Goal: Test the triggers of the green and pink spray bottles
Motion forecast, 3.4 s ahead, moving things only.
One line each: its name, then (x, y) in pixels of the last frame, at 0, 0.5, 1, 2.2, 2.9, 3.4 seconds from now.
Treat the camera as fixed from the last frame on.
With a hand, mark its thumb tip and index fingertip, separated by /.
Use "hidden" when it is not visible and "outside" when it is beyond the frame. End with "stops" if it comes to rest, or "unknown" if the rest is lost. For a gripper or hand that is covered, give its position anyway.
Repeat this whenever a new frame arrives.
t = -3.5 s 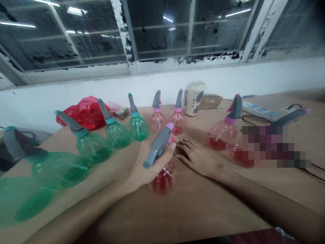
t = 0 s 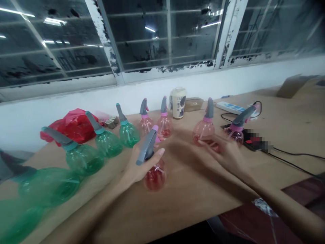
pink spray bottle: (154, 169) (177, 142) (184, 126) (181, 129) stops
pink spray bottle: (205, 129) (205, 129) (205, 129) (186, 155) (167, 173) (168, 173)
left hand: (162, 150)/(162, 141) (181, 122)/(180, 120) (188, 111)/(185, 104) (198, 170)/(175, 132) (173, 158)/(168, 146) (173, 155)/(177, 140)
right hand: (203, 144)/(201, 142) (280, 98)/(276, 96) (205, 96)/(212, 90) (183, 123)/(189, 129) (171, 130)/(176, 134) (170, 157)/(171, 161)

